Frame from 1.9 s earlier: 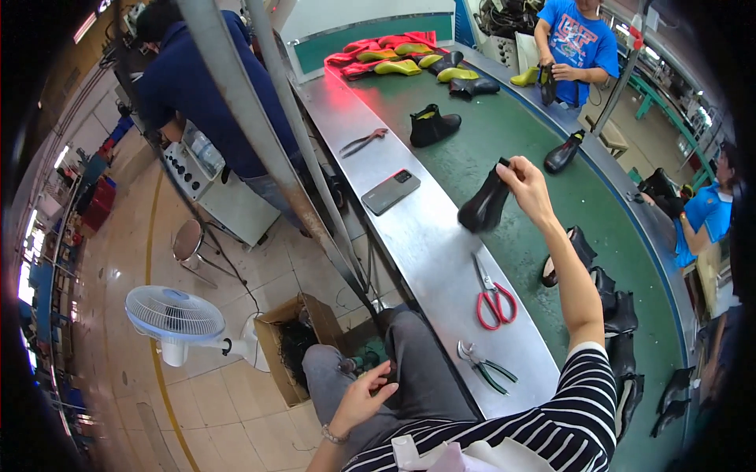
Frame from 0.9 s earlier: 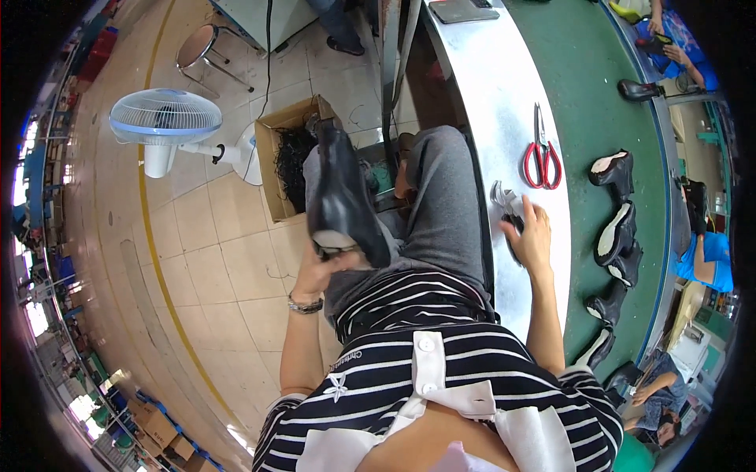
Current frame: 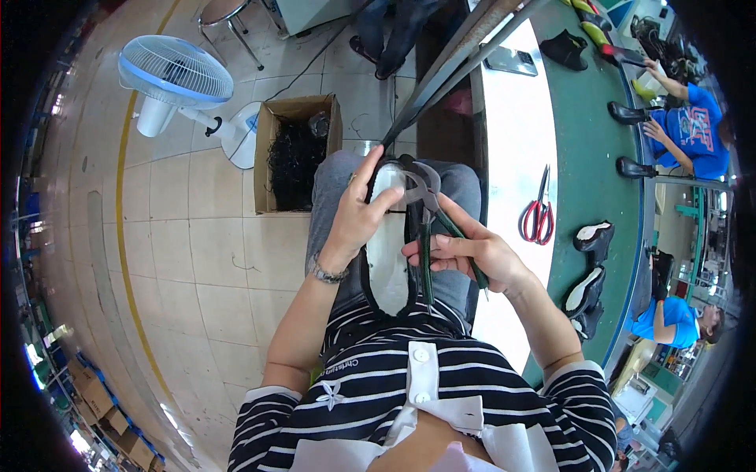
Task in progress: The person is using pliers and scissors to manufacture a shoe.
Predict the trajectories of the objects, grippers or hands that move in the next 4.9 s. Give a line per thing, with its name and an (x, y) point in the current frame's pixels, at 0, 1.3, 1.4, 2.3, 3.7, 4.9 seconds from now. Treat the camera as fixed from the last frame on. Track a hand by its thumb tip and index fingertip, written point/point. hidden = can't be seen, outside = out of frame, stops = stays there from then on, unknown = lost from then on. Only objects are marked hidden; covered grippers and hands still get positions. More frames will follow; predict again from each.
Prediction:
green-handled pliers: (435, 221) (421, 184) (416, 161) (508, 173) (511, 188) (511, 188)
red-handled scissors: (539, 210) (539, 210) (539, 210) (539, 210) (429, 279) (527, 276)
left hand: (394, 188)/(383, 156) (383, 164)/(386, 147) (381, 172)/(385, 152) (384, 200)/(370, 154) (385, 213)/(378, 214) (306, 154)/(286, 131)
right hand: (439, 231)/(436, 196) (434, 203)/(418, 155) (432, 195)/(424, 136) (496, 187)/(517, 169) (426, 289)/(421, 312) (528, 223)/(537, 217)

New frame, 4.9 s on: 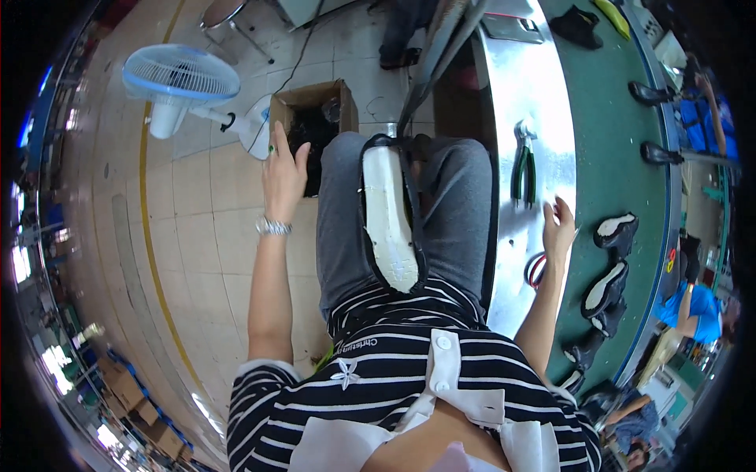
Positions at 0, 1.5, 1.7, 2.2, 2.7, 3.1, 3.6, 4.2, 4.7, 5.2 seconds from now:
black ankle boot with white insole: (390, 216) (436, 162) (434, 161) (435, 154) (438, 154) (432, 153) (434, 149) (437, 146) (437, 144) (444, 143)
green-handled pliers: (523, 163) (489, 180) (487, 181) (502, 137) (499, 144) (494, 128) (477, 134) (458, 133) (440, 145) (424, 146)
left hand: (304, 143)/(283, 122) (450, 190)/(459, 133) (448, 191)/(457, 138) (452, 179)/(453, 136) (454, 175)/(453, 132) (456, 172)/(454, 133) (457, 171)/(449, 139) (424, 165)/(422, 130) (417, 162)/(410, 124) (404, 173)/(396, 126)
right hand: (546, 204)/(556, 197) (484, 198)/(490, 157) (486, 198)/(492, 156) (496, 158)/(501, 112) (499, 151)/(505, 110) (487, 152)/(501, 109) (480, 158)/(481, 104) (466, 159)/(460, 99) (451, 159)/(444, 105) (430, 167)/(427, 115)

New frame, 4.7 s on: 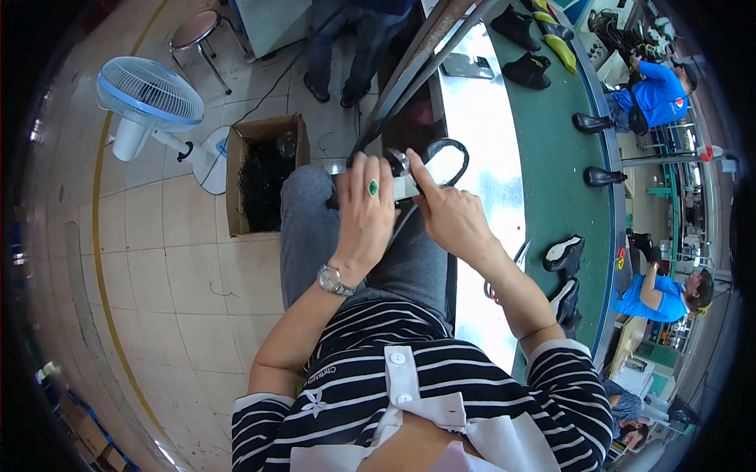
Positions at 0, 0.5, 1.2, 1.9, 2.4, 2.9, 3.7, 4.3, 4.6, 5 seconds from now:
black ankle boot with white insole: (402, 181) (407, 181) (334, 233) (365, 238) (367, 238) (357, 245) (354, 245) (357, 242) (367, 232) (363, 238)
green-handled pliers: (411, 183) (397, 184) (403, 244) (387, 273) (391, 278) (369, 190) (366, 216) (377, 241) (390, 274) (382, 284)
left hand: (390, 198)/(386, 163) (377, 209)/(374, 165) (314, 233)/(306, 225) (350, 276)/(343, 253) (361, 230)/(352, 203) (356, 230)/(344, 197) (355, 234)/(342, 200) (338, 240)/(340, 206) (327, 243)/(356, 232) (348, 257)/(342, 222)
right hand: (423, 196)/(419, 146) (404, 203)/(404, 156) (399, 263)/(390, 221) (402, 286)/(363, 253) (398, 295)/(375, 253) (391, 206)/(349, 173) (387, 231)/(350, 193) (394, 260)/(361, 222) (413, 282)/(351, 280) (399, 290)/(357, 274)

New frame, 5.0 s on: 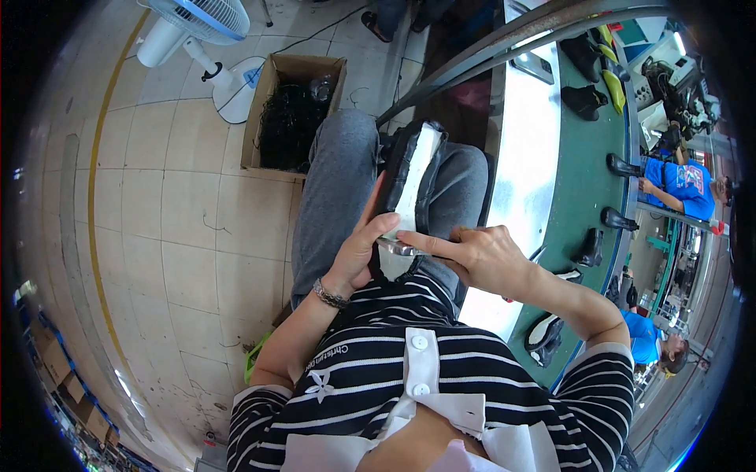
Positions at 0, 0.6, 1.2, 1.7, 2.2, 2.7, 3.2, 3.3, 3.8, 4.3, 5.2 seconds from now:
black ankle boot with white insole: (408, 198) (405, 196) (403, 196) (404, 193) (409, 192) (404, 191) (392, 194) (389, 194) (377, 198) (383, 199) (423, 187)
green-handled pliers: (423, 251) (406, 226) (438, 229) (402, 265) (390, 266) (391, 250) (404, 218) (408, 218) (502, 206) (520, 217) (520, 217)
left hand: (392, 215)/(385, 178) (393, 234)/(394, 199) (359, 219)/(383, 197) (373, 224)/(369, 190) (400, 270)/(380, 193) (399, 279)/(392, 226) (397, 280)/(371, 198) (394, 280)/(370, 203) (404, 185)/(389, 162) (412, 197)/(391, 162) (427, 259)/(424, 147)
right hand: (436, 261)/(401, 235) (419, 242)/(388, 196) (455, 238)/(389, 245) (439, 272)/(377, 251) (418, 265)/(367, 247) (423, 257)/(380, 225) (417, 241)/(393, 193) (411, 243)/(395, 190) (488, 218)/(509, 195) (425, 165)/(424, 140) (441, 260)/(471, 213)

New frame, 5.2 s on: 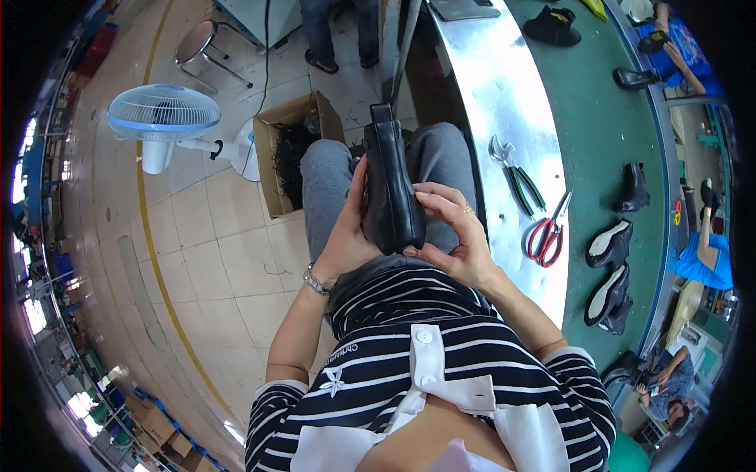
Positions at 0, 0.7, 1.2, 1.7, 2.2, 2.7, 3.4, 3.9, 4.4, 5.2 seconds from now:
black ankle boot with white insole: (391, 186) (533, 159) (609, 168) stops
black ankle boot with white insole: (552, 26) (552, 26) (552, 26) (556, 44) (499, 174) (367, 188) (365, 207) (371, 203) stops
green-handled pliers: (515, 173) (515, 173) (515, 173) (515, 173) (515, 173) (515, 173) (502, 168) (382, 171) (385, 159) (352, 122)
left hand: (407, 254)/(357, 156) (460, 209)/(448, 143) (431, 198)/(434, 171) (421, 198)/(421, 172) (469, 240)/(469, 134) (367, 254)/(348, 200) (360, 191)/(362, 184) (359, 145)/(365, 130) (359, 147)/(363, 131) (351, 144)/(354, 130)
right hand: (414, 252)/(416, 198) (533, 182)/(558, 169) (561, 85)/(568, 81) (558, 41)/(561, 44) (542, 107)/(548, 131) (535, 202)/(552, 198) (505, 163)/(501, 161) (396, 190)/(397, 162) (402, 184)/(396, 150) (398, 166)/(370, 105)

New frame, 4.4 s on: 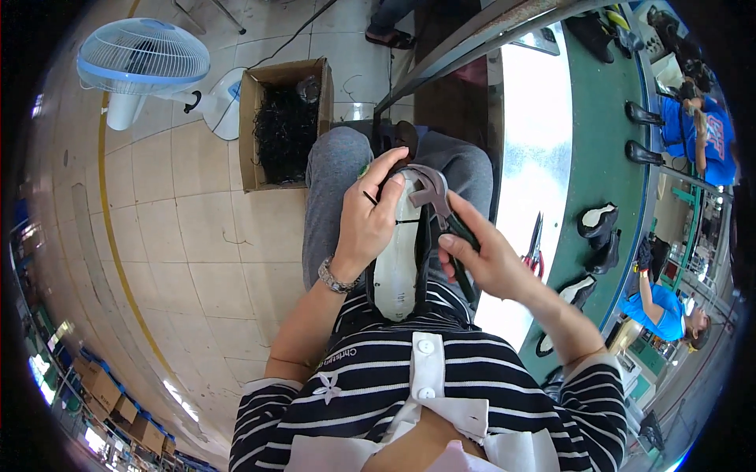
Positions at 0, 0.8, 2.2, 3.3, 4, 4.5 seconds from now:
green-handled pliers: (444, 222) (462, 213) (519, 184) (515, 189) (515, 189) (514, 179)
red-handled scissors: (533, 253) (533, 253) (533, 253) (443, 314) (527, 248) (538, 258)
left hand: (397, 177)/(402, 155) (389, 170)/(391, 150) (386, 170)/(391, 145) (381, 216)/(382, 209) (364, 230)/(366, 224) (262, 156)/(232, 137)
right hand: (444, 241)/(438, 192) (460, 238)/(461, 167) (505, 206)/(517, 189) (451, 301)/(429, 321) (517, 255)/(532, 249) (508, 170)/(530, 162)

